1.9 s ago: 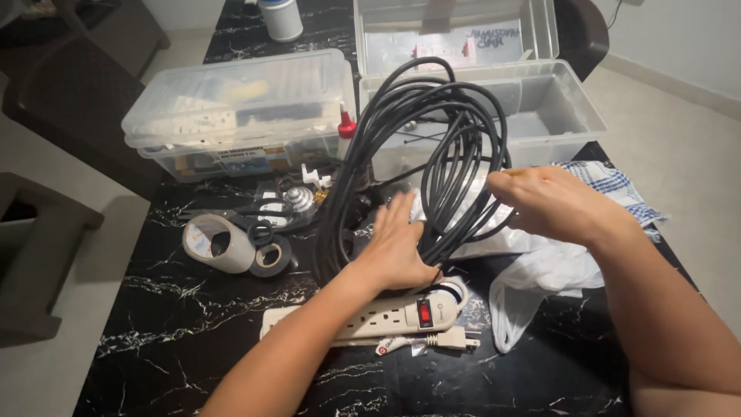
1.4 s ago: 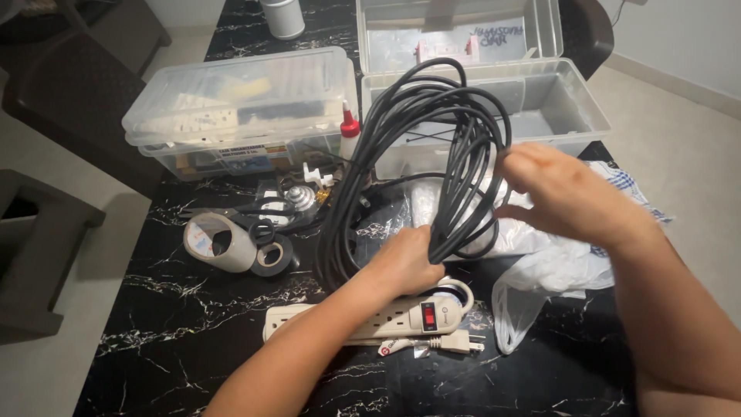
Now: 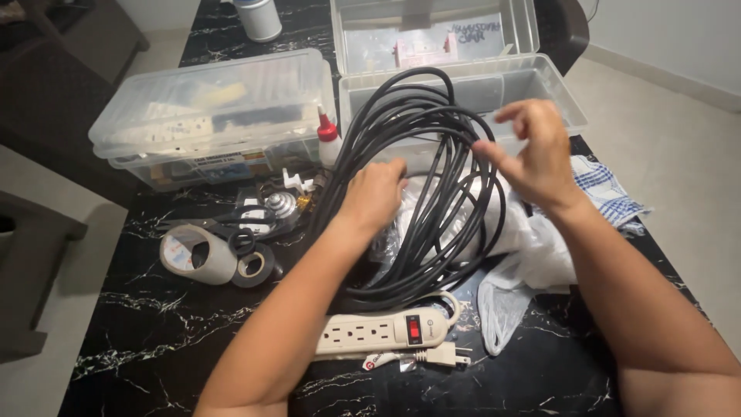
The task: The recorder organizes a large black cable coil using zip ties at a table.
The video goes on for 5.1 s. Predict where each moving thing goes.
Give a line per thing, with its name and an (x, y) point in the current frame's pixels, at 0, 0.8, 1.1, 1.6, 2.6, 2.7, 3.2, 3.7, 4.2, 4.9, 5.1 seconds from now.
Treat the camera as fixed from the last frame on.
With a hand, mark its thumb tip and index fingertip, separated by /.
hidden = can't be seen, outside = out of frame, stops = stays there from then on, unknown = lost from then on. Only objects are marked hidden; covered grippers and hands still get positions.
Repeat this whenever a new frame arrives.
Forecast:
black cable coil: (408, 191) (403, 190) (395, 185) (397, 186) (396, 171) (398, 170) (390, 176) (391, 178) (388, 183) (384, 175) (381, 173)
black zip tie: hidden (509, 119) (531, 107) (475, 164) (357, 282) (358, 283) (381, 302) (398, 263) (420, 249) (445, 232) (423, 217)
left hand: (407, 183)/(401, 177) (430, 183)/(405, 181) (461, 254)/(422, 193) (467, 233)/(452, 207) (430, 232)/(424, 205) (430, 232)/(421, 203) (423, 263)/(416, 217) (423, 245)/(414, 233) (419, 246)/(415, 229) (423, 239)/(415, 219) (424, 238)/(419, 215)
right hand: (468, 166)/(492, 144) (469, 165)/(494, 148) (461, 159)/(490, 149) (473, 144)/(495, 148) (445, 267)/(435, 212) (442, 269)/(433, 213) (427, 241)/(434, 218) (428, 232)/(428, 212) (467, 174)/(486, 181) (477, 241)/(470, 242) (430, 245)/(431, 247)

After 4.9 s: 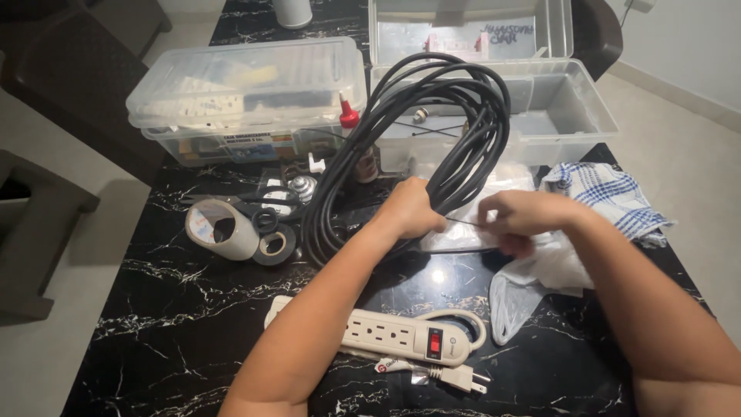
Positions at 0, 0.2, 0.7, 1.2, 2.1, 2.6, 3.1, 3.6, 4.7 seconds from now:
black zip tie: (463, 222) (443, 205) (390, 162) (393, 166) (408, 156) (416, 151) (443, 193) (456, 213) (455, 218)
left hand: (442, 227)/(434, 206) (443, 226)/(439, 203) (448, 220)/(445, 193) (450, 213)/(437, 185) (455, 229)/(433, 168) (460, 217)/(434, 154) (434, 182)/(439, 168) (442, 208)/(453, 182) (448, 234)/(450, 226)
right hand: (495, 233)/(488, 234) (447, 233)/(448, 236) (438, 225)/(433, 221) (452, 210)/(437, 213) (447, 207)/(433, 199) (451, 200)/(438, 203) (445, 193)/(436, 199) (446, 200)/(464, 224) (444, 233)/(475, 232)

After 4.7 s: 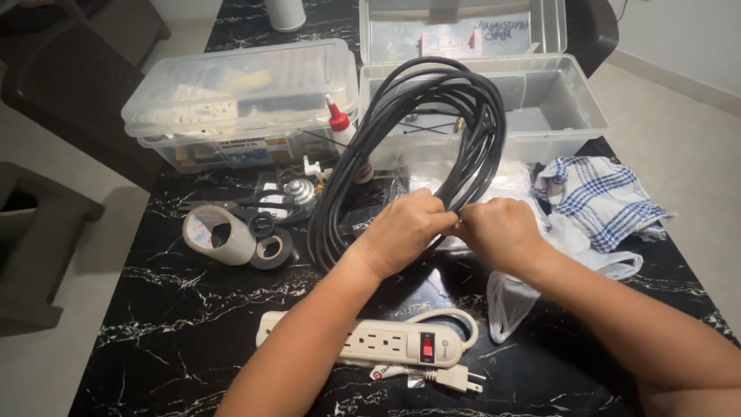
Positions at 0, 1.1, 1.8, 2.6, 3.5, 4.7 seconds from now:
black zip tie: (456, 217) (442, 218) (430, 217) (432, 216) (439, 213) (412, 211)
left hand: (449, 232)/(450, 225) (435, 217)/(430, 215) (423, 211)/(420, 214) (429, 215)/(428, 218) (442, 223)/(442, 210) (406, 190)/(403, 190)
right hand: (446, 232)/(476, 230) (445, 230)/(456, 217) (436, 229)/(447, 214) (430, 228)/(441, 216) (453, 228)/(441, 213) (446, 235)/(434, 214)

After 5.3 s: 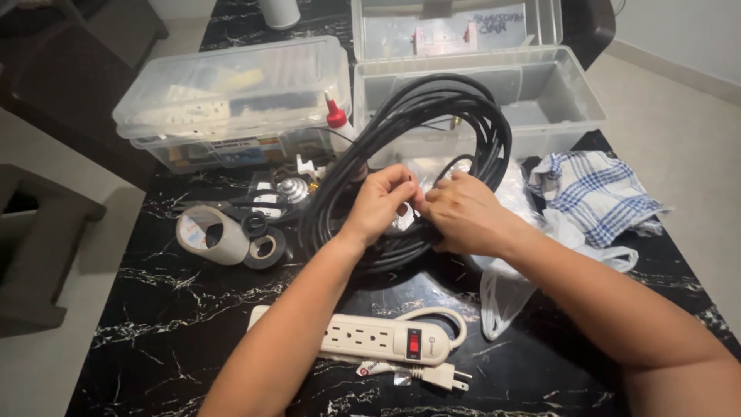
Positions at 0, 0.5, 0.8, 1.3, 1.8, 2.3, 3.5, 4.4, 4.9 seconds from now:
black cable coil: (405, 174) (407, 174) (408, 184) (437, 177) (425, 189) (430, 191) (422, 216) (427, 218) (428, 216)
left hand: (415, 185)/(415, 193) (407, 188)/(403, 191) (420, 190)/(411, 187) (409, 212)/(380, 172) (402, 235)/(398, 184) (397, 230)/(393, 200) (401, 248)/(400, 216) (426, 259)/(397, 218) (308, 205)/(317, 196)
right hand: (445, 253)/(421, 212) (426, 234)/(430, 228) (427, 234)/(430, 229) (429, 227)/(432, 222) (431, 224)/(430, 214) (421, 226)/(420, 204) (434, 241)/(428, 210) stops

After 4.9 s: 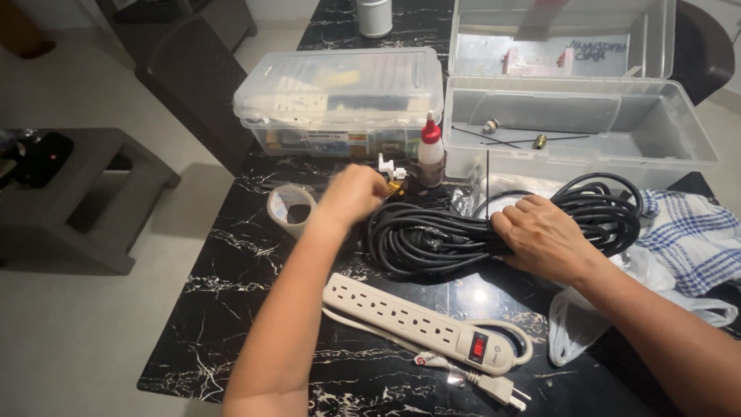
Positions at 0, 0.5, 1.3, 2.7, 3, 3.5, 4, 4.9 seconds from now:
black zip tie: hidden hidden hidden (488, 250) (472, 216) (482, 271) (477, 270) (475, 270)
left hand: (377, 200)/(387, 193) (405, 199)/(403, 189) (422, 187)/(422, 188) (490, 229)/(490, 228) (469, 198)/(467, 200) (476, 196)/(471, 191) (472, 214)/(465, 211) (477, 207)/(466, 202)
right hand: (502, 260)/(502, 226) (504, 257)/(501, 227) (505, 256)/(507, 228) (500, 242)/(504, 228) (502, 255)/(494, 209) (506, 238)/(468, 228) stops

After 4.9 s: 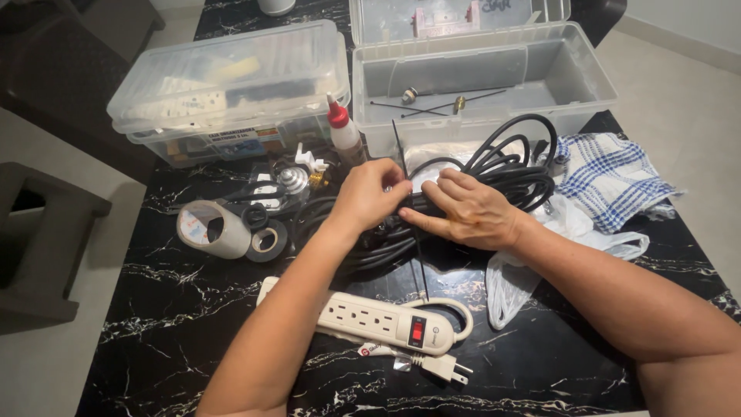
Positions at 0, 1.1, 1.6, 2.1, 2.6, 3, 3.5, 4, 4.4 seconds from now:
black cable coil: (423, 206) (432, 206) (435, 217) (430, 213) (435, 217) (437, 219) (450, 236) (435, 244) (429, 249)
left hand: (409, 184)/(398, 180) (427, 245)/(411, 211) (416, 252)/(402, 214) (420, 232)/(420, 203) (419, 232)/(424, 206) (421, 243)/(422, 203) (437, 265)/(424, 219) (415, 260)/(417, 233) (416, 266)/(420, 223)
right hand: (437, 217)/(398, 208) (446, 221)/(416, 214) (482, 124)/(463, 126) (429, 200)/(416, 194) (442, 202)/(440, 200) (422, 200)/(409, 197) (429, 233)/(414, 232) (423, 235)/(417, 230) (410, 232)/(400, 221)

